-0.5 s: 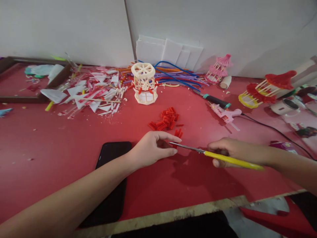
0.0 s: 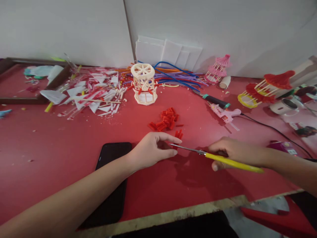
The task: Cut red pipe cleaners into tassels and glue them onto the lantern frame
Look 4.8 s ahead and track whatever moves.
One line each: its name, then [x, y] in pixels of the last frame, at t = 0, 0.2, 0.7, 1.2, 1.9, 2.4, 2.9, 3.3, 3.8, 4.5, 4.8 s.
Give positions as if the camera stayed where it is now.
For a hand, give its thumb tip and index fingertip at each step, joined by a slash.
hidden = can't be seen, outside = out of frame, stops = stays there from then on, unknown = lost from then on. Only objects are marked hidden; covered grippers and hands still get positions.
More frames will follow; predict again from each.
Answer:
yellow and red handled scissors: [214, 157] [213, 157] [216, 140] [205, 127] [208, 128] stops
small red pipe cleaner bunch: [174, 147] [174, 146] [166, 133] [170, 129] [173, 130] [164, 123] [154, 106] hidden hidden hidden hidden
small red pipe cleaner bunch: hidden hidden hidden hidden hidden hidden hidden hidden [178, 132] [179, 132] [185, 143]
left hand: [178, 154]/[180, 145] [179, 153]/[180, 144] [174, 141]/[172, 128] [175, 137]/[173, 123] [178, 138]/[175, 123] [170, 129]/[167, 115] [161, 124]/[159, 111] [163, 124]/[165, 116] [175, 134]/[176, 132] [179, 142]/[178, 138] [182, 152]/[182, 149]
right hand: [208, 171]/[220, 164] [207, 170]/[219, 165] [209, 149]/[226, 146] [196, 140]/[197, 127] [175, 142]/[174, 133] [181, 134]/[181, 137] [182, 132]/[182, 128] [179, 136]/[180, 126] [181, 133]/[182, 131] [180, 136]/[186, 129] [184, 150]/[178, 134]

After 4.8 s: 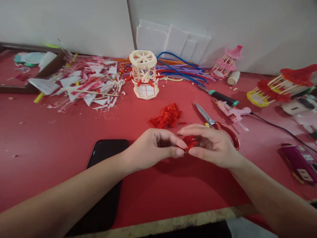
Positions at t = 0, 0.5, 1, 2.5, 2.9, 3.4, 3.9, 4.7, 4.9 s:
small red pipe cleaner bunch: [189, 143] [180, 141] [182, 139] [181, 147] [181, 147] [179, 136] [177, 135] [179, 141] [178, 141]
left hand: [185, 153]/[185, 149] [183, 146]/[181, 132] [180, 141]/[182, 141] [187, 155]/[179, 146] [185, 161]/[179, 147] [185, 146]/[173, 137] [186, 148]/[172, 136] [186, 155]/[172, 140] [186, 155]/[172, 142]
right hand: [186, 151]/[181, 132] [185, 142]/[186, 140] [184, 140]/[183, 140] [189, 148]/[182, 153] [184, 152]/[184, 132] [179, 149]/[176, 138] [179, 150]/[174, 138] [181, 157]/[177, 149] [179, 159]/[178, 147]

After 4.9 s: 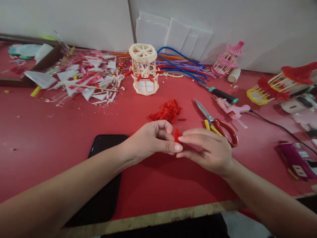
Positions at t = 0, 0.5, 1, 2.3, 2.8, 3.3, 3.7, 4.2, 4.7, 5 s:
yellow and red handled scissors: [215, 123] [215, 123] [215, 123] [215, 123] [215, 125] [221, 139] [229, 153] [227, 152] [224, 153] [223, 154]
small red pipe cleaner bunch: [177, 136] [178, 135] [179, 137] [175, 131] [173, 126] [173, 129] [173, 131] [176, 137] [176, 140] [177, 141]
left hand: [185, 150]/[171, 137] [184, 147]/[170, 135] [183, 148]/[170, 137] [185, 143]/[169, 133] [179, 135]/[162, 126] [180, 137]/[180, 127] [180, 139]/[179, 128] [180, 146]/[182, 135] [180, 149]/[183, 138] [181, 150]/[184, 139]
right hand: [178, 154]/[177, 142] [177, 149]/[178, 135] [177, 149]/[177, 136] [178, 142]/[175, 135] [217, 133]/[222, 134] unknown

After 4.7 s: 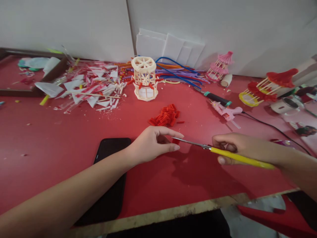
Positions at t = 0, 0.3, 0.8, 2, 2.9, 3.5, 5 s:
yellow and red handled scissors: [220, 151] [219, 152] [218, 155] [221, 147] [212, 123] [211, 118] [211, 116]
small red pipe cleaner bunch: [176, 141] [176, 142] [177, 143] [173, 133] hidden hidden hidden
left hand: [180, 149]/[182, 139] [181, 150]/[183, 140] [181, 151]/[183, 141] [177, 141]/[177, 130] [136, 87]/[140, 83] [106, 78]/[107, 81] [163, 116]/[170, 110]
right hand: [216, 164]/[225, 155] [214, 164]/[225, 156] [213, 168]/[227, 160] [212, 159]/[229, 152] [210, 127]/[212, 122] [213, 123]/[209, 120] [173, 118]/[169, 114]

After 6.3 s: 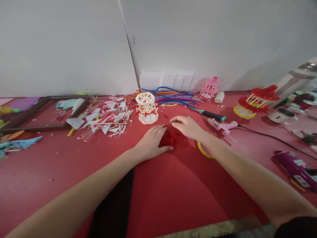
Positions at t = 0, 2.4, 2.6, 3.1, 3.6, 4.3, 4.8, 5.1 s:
pink hot glue gun: [222, 126] [207, 159] [204, 162] [203, 159] [201, 158] stops
cream lantern frame: [147, 108] [151, 125] [147, 122] [153, 127] [159, 129] stops
pile of red pipe cleaner pieces: [171, 138] [164, 153] stops
left hand: [172, 149]/[168, 128] [165, 140]/[148, 119] [162, 136]/[148, 119] [163, 141]/[150, 121] [168, 145]/[157, 124] [167, 144]/[154, 121] stops
right hand: [171, 124]/[166, 122] [202, 154]/[198, 146] [201, 157]/[196, 147] [199, 154]/[195, 148] [197, 153]/[195, 150] [198, 152]/[196, 151] [197, 154]/[195, 150] [197, 155]/[194, 149]

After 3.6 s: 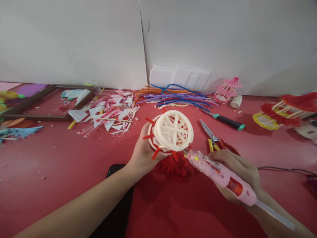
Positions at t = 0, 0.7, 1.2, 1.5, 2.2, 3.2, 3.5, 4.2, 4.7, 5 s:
pink hot glue gun: [221, 176] [220, 173] [219, 174] [220, 175] [237, 142] [252, 151] stops
cream lantern frame: [171, 134] [170, 133] [171, 133] [170, 132] [157, 125] [166, 130] [166, 131] stops
left hand: [180, 153]/[168, 126] [178, 152]/[163, 122] [176, 151]/[162, 122] [176, 149]/[162, 121] [171, 143]/[158, 119] [175, 149]/[174, 133] [174, 150]/[176, 134] stops
right hand: [214, 167]/[211, 164] [214, 166]/[213, 165] [214, 168]/[212, 163] [213, 169]/[211, 162] [236, 148]/[233, 137] [183, 138]/[179, 133] [180, 134]/[174, 128] [185, 140]/[179, 141] [185, 138]/[183, 142] [186, 136]/[183, 142]

